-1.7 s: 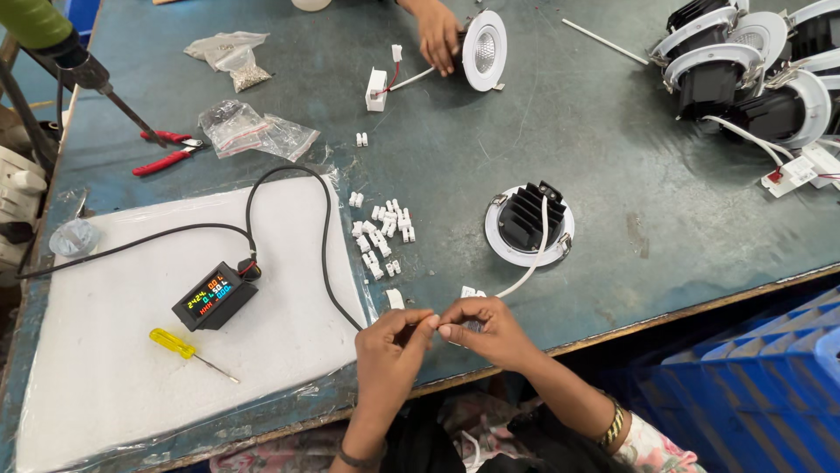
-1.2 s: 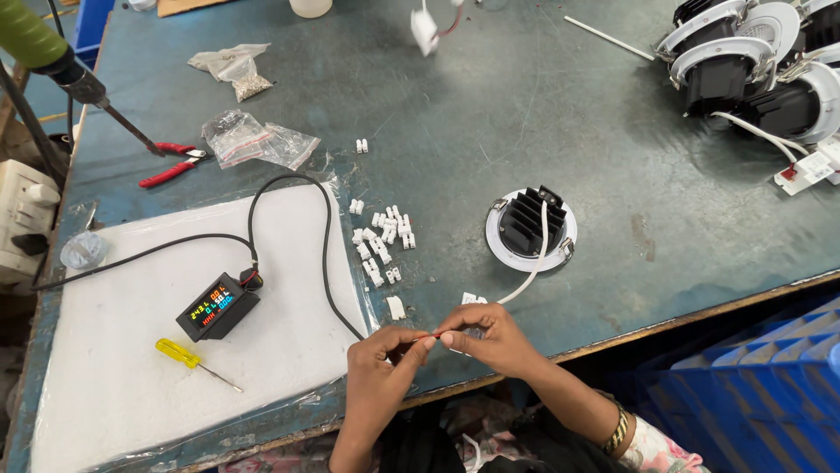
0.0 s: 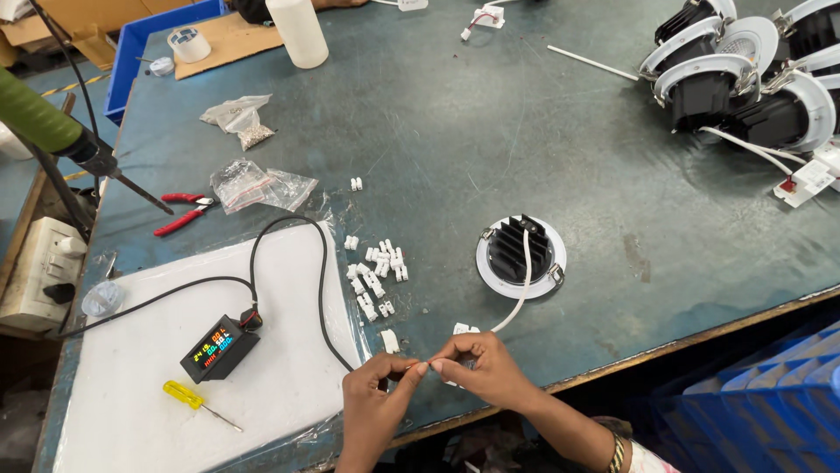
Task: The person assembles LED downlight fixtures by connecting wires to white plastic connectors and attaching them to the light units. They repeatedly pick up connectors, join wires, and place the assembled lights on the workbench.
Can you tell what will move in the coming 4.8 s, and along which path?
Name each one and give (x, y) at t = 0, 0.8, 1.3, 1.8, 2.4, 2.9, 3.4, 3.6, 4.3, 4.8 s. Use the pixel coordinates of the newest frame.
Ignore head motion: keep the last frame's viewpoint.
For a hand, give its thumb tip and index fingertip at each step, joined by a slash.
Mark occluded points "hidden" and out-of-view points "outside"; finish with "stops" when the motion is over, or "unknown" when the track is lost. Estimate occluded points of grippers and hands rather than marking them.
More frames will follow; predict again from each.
white LED driver with wires: (463, 340) (466, 341) (464, 341) (490, 331) (494, 326) (493, 330) (493, 327) (490, 327) (487, 324) (477, 329)
left hand: (421, 365)/(416, 366) (417, 366)/(415, 369) (429, 376)/(429, 369) (472, 395)/(464, 349) (439, 367)/(433, 347) (429, 367)/(429, 368) (434, 366)/(432, 370) (432, 365)/(430, 369) (442, 376)/(430, 382) (347, 416)/(340, 396)
right hand: (438, 365)/(437, 369) (437, 362)/(439, 368) (438, 359)/(444, 365) (466, 345)/(467, 350) (448, 360)/(456, 359) (441, 369)/(436, 362) (447, 362)/(446, 364) stops

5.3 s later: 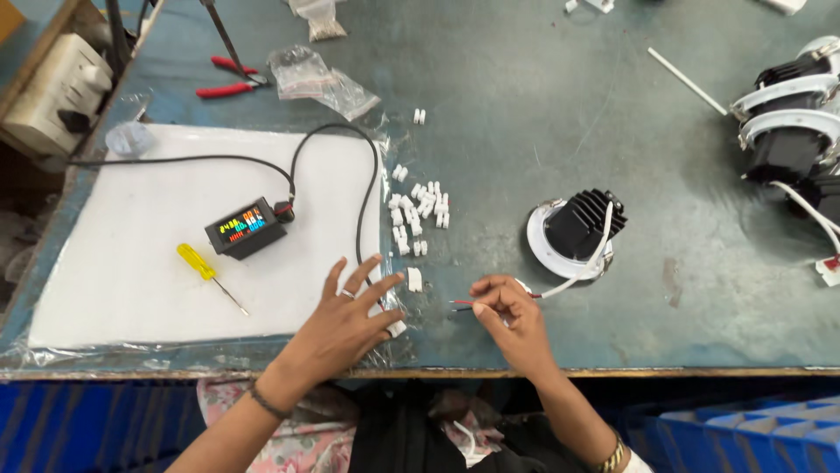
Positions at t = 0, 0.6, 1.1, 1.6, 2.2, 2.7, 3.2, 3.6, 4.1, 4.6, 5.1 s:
white LED driver with wires: (517, 294) (495, 323) (490, 320) (493, 316) (511, 297) (519, 292) (520, 290) (496, 312) (500, 299) (508, 293) (516, 289)
white test connector on black cable: (395, 327) (425, 313) (426, 288) (437, 291) (440, 295) (443, 298) (393, 275) (421, 288) (426, 290) stops
left hand: (384, 340)/(396, 318) (424, 326)/(420, 309) (430, 299)/(426, 285) (438, 300)/(434, 286) (439, 306)/(435, 290) (439, 309)/(438, 288) (398, 281)/(392, 265) (420, 300)/(419, 283) (426, 302)/(422, 289) (428, 303)/(424, 289) (427, 300)/(426, 283)
right hand: (476, 309)/(476, 311) (491, 291)/(484, 294) (480, 292)/(477, 296) (478, 293)/(475, 298) (483, 293)/(481, 298) (483, 296)/(482, 302) (478, 299)/(482, 303) (470, 296)/(476, 297) (461, 301)/(468, 301) (454, 300)/(459, 300) (454, 297)/(459, 299)

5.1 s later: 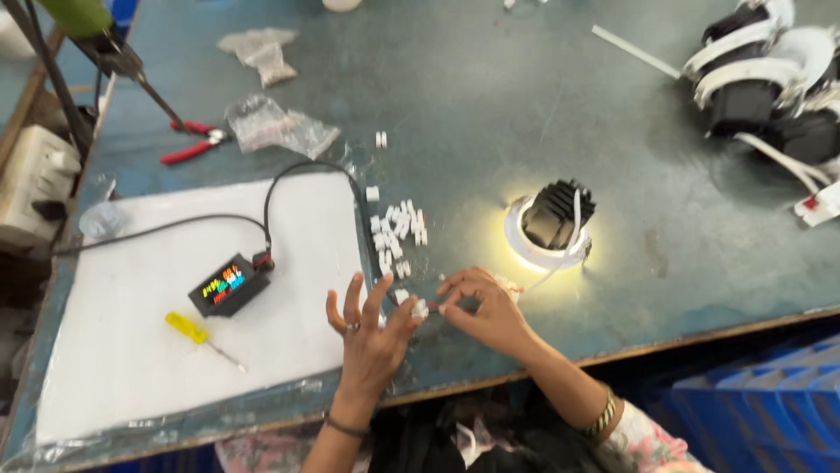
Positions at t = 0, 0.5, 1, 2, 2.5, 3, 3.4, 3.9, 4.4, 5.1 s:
white LED driver with wires: (505, 289) (506, 296) (501, 291) hidden hidden (479, 316) (470, 301) (468, 303) (486, 295) (491, 296)
white test connector on black cable: (419, 309) (423, 314) (421, 310) (360, 289) (403, 286) stops
small white plastic connector: hidden hidden hidden hidden hidden hidden hidden (452, 227) (519, 311) (518, 313)
left hand: (419, 315)/(415, 298) (422, 320)/(416, 303) (422, 322)/(415, 305) (372, 306)/(354, 293) (487, 320)/(491, 313) (469, 329)/(470, 321) (471, 325)/(473, 324) (475, 326)/(477, 326) (488, 321)/(485, 319) (495, 326)/(491, 322)
right hand: (446, 308)/(451, 308) (447, 312)/(454, 313) (448, 312)/(450, 312) (476, 295)/(477, 299) (479, 313)/(476, 310) (422, 207)/(417, 198) (416, 212)/(412, 206) (456, 235)/(447, 223) (519, 320)/(513, 299) (519, 324)/(514, 300)

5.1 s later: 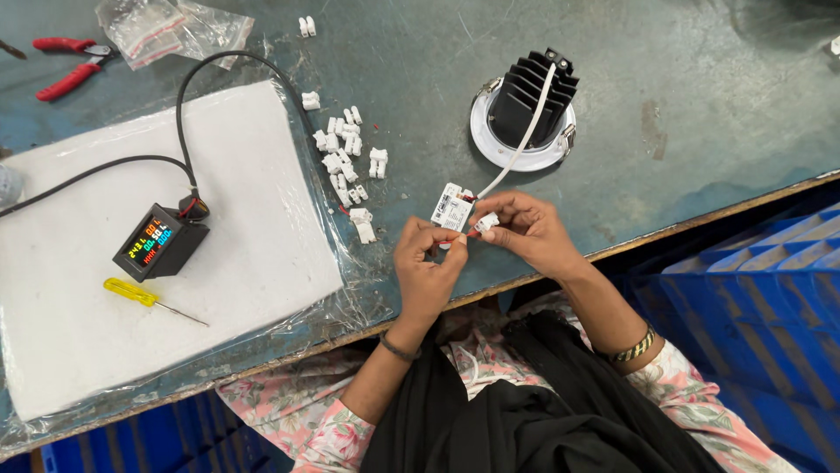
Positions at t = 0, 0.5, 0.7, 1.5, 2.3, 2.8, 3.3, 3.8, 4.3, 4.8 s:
white LED driver with wires: (453, 210) (448, 212) (449, 204) (447, 207) (449, 200) (456, 202) (466, 208) (470, 190) (472, 203) (501, 128)
small white plastic connector: (486, 223) (485, 227) (482, 222) (480, 236) (483, 234) (479, 233) (487, 238) (483, 223) (499, 210) (506, 122)
left hand: (461, 243)/(456, 239) (466, 241)/(460, 237) (465, 235)/(457, 227) (463, 245)/(461, 245) (471, 243)/(465, 245) (468, 243)/(463, 244) (474, 253)/(469, 254) (470, 234)/(464, 242) (483, 238)/(473, 231) (519, 204)/(484, 125)
right hand: (487, 235)/(480, 209) (483, 232)/(482, 211) (481, 225)/(477, 211) (483, 236)/(473, 227) (484, 237)/(481, 234) (488, 239)/(489, 231) (490, 244)/(494, 236) (480, 229)/(477, 220) (494, 211)/(493, 200) (579, 187)/(586, 144)

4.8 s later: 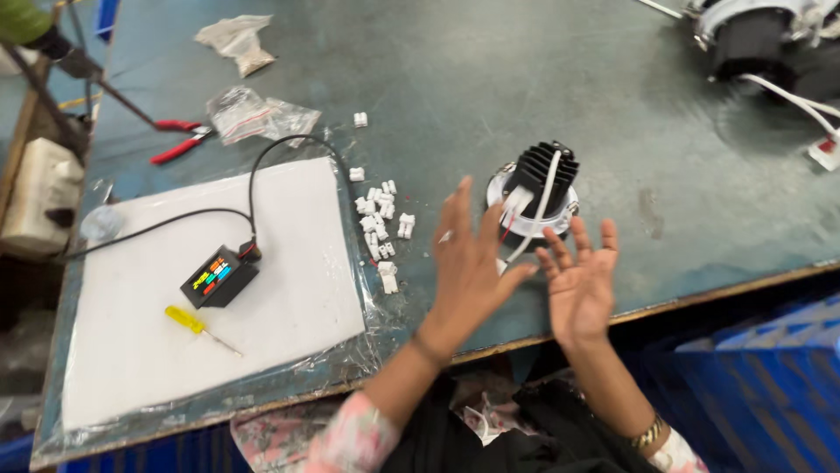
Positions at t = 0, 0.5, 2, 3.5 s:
black and white LED downlight: (534, 192) (531, 117) outside hidden
white LED driver with wires: (510, 206) (532, 160) (444, 33) hidden
left hand: (530, 270)/(497, 203) (547, 124)/(550, 86) (487, 345)/(486, 324) (524, 318)/(524, 279)
right hand: (584, 258)/(591, 221) (567, 255)/(582, 227) unknown

